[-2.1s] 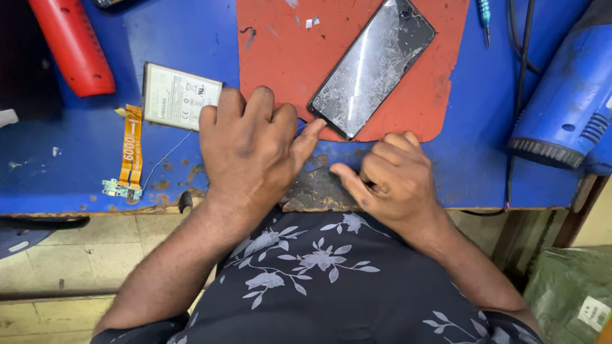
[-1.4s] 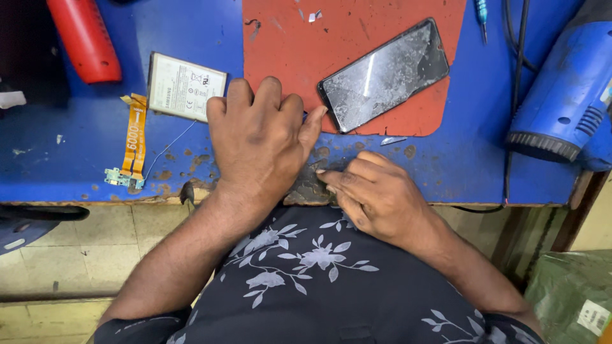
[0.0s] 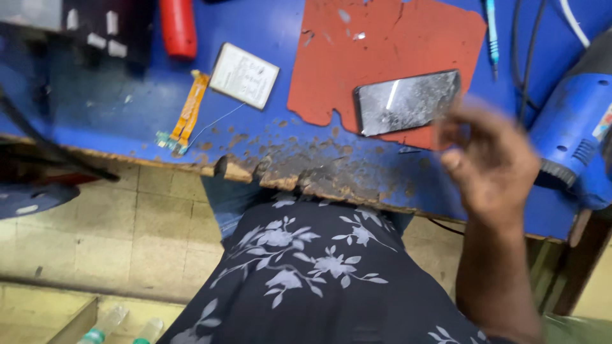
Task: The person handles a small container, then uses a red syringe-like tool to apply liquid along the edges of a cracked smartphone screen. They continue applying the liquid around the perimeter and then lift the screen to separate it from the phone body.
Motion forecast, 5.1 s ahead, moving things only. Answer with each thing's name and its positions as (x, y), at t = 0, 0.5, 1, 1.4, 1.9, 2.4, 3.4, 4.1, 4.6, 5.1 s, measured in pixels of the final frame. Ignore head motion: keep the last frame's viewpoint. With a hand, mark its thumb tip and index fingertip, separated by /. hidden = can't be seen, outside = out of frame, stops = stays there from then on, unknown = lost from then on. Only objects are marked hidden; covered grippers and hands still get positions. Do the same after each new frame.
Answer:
small clear wire spool: hidden hidden (423, 71) (545, 114) (421, 155) (370, 191) (372, 184) (359, 186) (370, 161) (375, 201)
right hand: (447, 153)/(458, 119) (557, 179)/(533, 198) (583, 210)/(602, 168) (545, 134)/(561, 110) (414, 171)/(433, 153) (362, 217)/(384, 161) (372, 219)/(389, 141) (371, 211)/(357, 155) (372, 200)/(390, 132) (382, 226)/(395, 157)

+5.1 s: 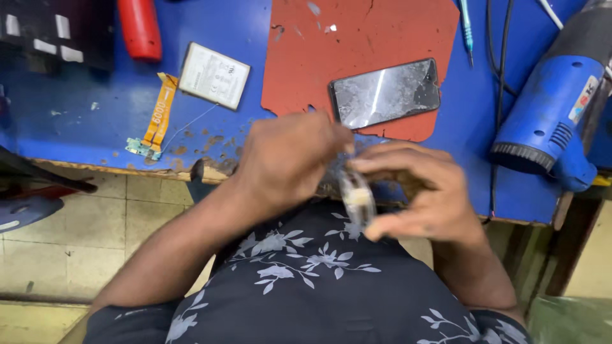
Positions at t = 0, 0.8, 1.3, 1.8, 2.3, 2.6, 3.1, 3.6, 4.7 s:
cracked screen glass sheet: (384, 94) (384, 94) (384, 94) (384, 94) (384, 94) (384, 94) (384, 94) (384, 94) (371, 115)
small clear wire spool: (357, 198) (358, 132) (331, 185) (360, 209) (258, 226) (205, 190) hidden hidden hidden
wooden workbench drawer: hidden hidden hidden hidden (184, 181) (178, 190) (283, 228) hidden hidden
left hand: (337, 157)/(346, 149) (329, 186)/(334, 171) (320, 152)/(321, 146) (279, 215)/(268, 210) (291, 205)/(287, 169) (285, 216)/(286, 179) (243, 225)/(238, 211) (233, 188)/(226, 160) (360, 141)/(358, 86)
right hand: (366, 222)/(373, 151) (358, 166)/(377, 109) (344, 207)/(344, 147) (367, 231)/(369, 183) (271, 245)/(239, 221) (228, 209)/(205, 199) (354, 227)/(348, 223) (383, 178)/(379, 168) (416, 89)/(428, 86)

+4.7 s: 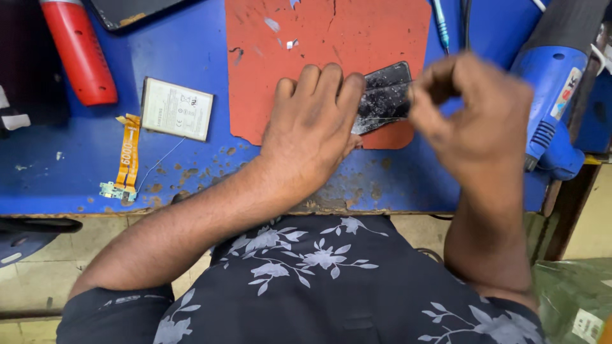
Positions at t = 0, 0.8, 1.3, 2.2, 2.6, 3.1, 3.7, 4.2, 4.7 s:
black smartphone with damaged screen: (373, 97) (373, 97) (361, 103) (365, 117) (355, 123) (363, 107) (358, 112) (269, 155) (204, 189)
cracked screen glass sheet: (366, 118) (397, 143) (378, 156) (285, 33) (266, 36) stops
red rotary tool with metal tip: (78, 52) (78, 52) (78, 52) (78, 52) (78, 52) (78, 52) (78, 52) (78, 52) (245, 51)
left hand: (356, 144)/(351, 89) (369, 156)/(373, 143) (357, 179)/(363, 163) (276, 29)/outside (328, 129)/(331, 93) (319, 123)/(325, 91) (308, 131)/(318, 98) (281, 146)/(287, 81) (199, 162)/(213, 111)
right hand: (411, 91)/(424, 88) (354, 50)/(332, 44) (392, 135)/(365, 71) (382, 148)/(382, 76) (369, 148)/(392, 91) (401, 105)/(411, 68) (391, 112)/(397, 69) (268, 2)/outside unknown

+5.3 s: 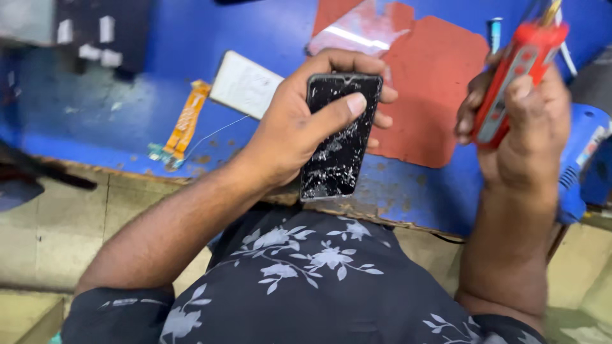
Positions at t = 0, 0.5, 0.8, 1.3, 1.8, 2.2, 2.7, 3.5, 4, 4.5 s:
black smartphone with damaged screen: (339, 137) (350, 110) (349, 116) (354, 119) (356, 122) (357, 124) (356, 124) (354, 122) (349, 122) (345, 121)
red rotary tool with metal tip: (514, 86) (471, 135) (452, 133) (475, 128) (485, 125) (488, 123) (483, 123) (472, 130) (463, 132) (459, 136)
left hand: (357, 102)/(373, 67) (374, 71)/(392, 41) (370, 79)/(387, 50) (376, 83)/(395, 54) (380, 85)/(398, 59) (380, 90)/(401, 64) (380, 90)/(401, 65) (378, 85)/(396, 59) (374, 79)/(393, 56) (368, 75)/(387, 51)
right hand: (516, 88)/(498, 70) (453, 127)/(465, 99) (417, 139)/(456, 106) (423, 132)/(474, 116) (434, 129)/(488, 117) (441, 132)/(492, 117) (436, 127)/(485, 118) (429, 129)/(474, 121) (426, 134)/(466, 125) (424, 138)/(462, 129)

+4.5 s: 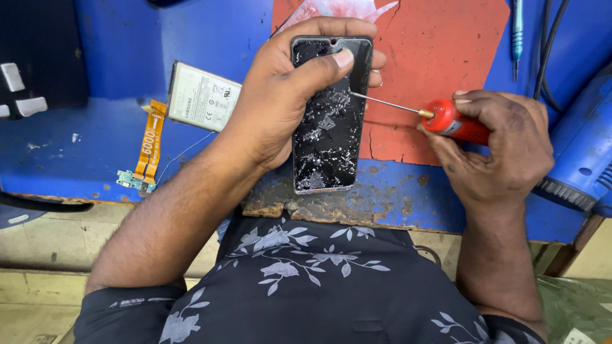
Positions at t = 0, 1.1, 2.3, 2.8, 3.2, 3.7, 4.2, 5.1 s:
black smartphone with damaged screen: (329, 115) (331, 119) (326, 109) (325, 107) (324, 106) (321, 102) (321, 103) (317, 95)
red rotary tool with metal tip: (459, 122) (464, 120) (449, 128) (447, 129) (445, 132) (444, 131) (443, 130) (438, 136)
left hand: (348, 62)/(370, 30) (353, 69)/(373, 40) (345, 56)/(367, 23) (343, 55)/(365, 22) (339, 54)/(361, 19) (335, 48)/(356, 15) (337, 51)/(359, 17) (332, 36)/(353, 21)
right hand: (425, 124)/(467, 112) (430, 116)/(472, 107) (416, 123)/(458, 111) (417, 125)/(457, 115) (414, 125)/(453, 117) (415, 126)/(452, 116) (413, 124)/(450, 114) (402, 134)/(447, 122)

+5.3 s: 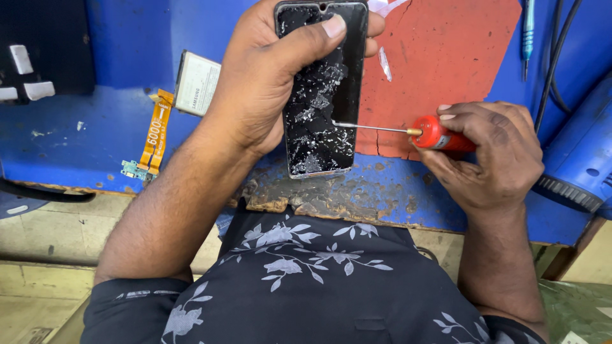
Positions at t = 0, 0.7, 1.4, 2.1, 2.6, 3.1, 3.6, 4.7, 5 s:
black smartphone with damaged screen: (320, 90) (320, 90) (318, 88) (315, 84) (312, 83) (309, 79) (307, 79) (308, 71) (315, 76)
red rotary tool with metal tip: (444, 135) (442, 135) (440, 137) (438, 144) (436, 148) (434, 150) (434, 151) (460, 155) (471, 149)
left hand: (338, 28)/(359, 15) (334, 30)/(358, 13) (330, 30)/(355, 13) (326, 22)/(348, 8) (321, 17)/(342, 5) (312, 10)/(329, 9) (308, 14)/(319, 19) (286, 2)/outside (265, 27)/(283, 13)
right hand: (410, 133)/(451, 121) (410, 129)/(450, 119) (412, 133)/(449, 121) (409, 143)/(445, 131) (408, 145)/(444, 134) (407, 146)/(442, 135) (407, 146)/(441, 134) (427, 158)/(478, 132) (450, 151)/(493, 123)

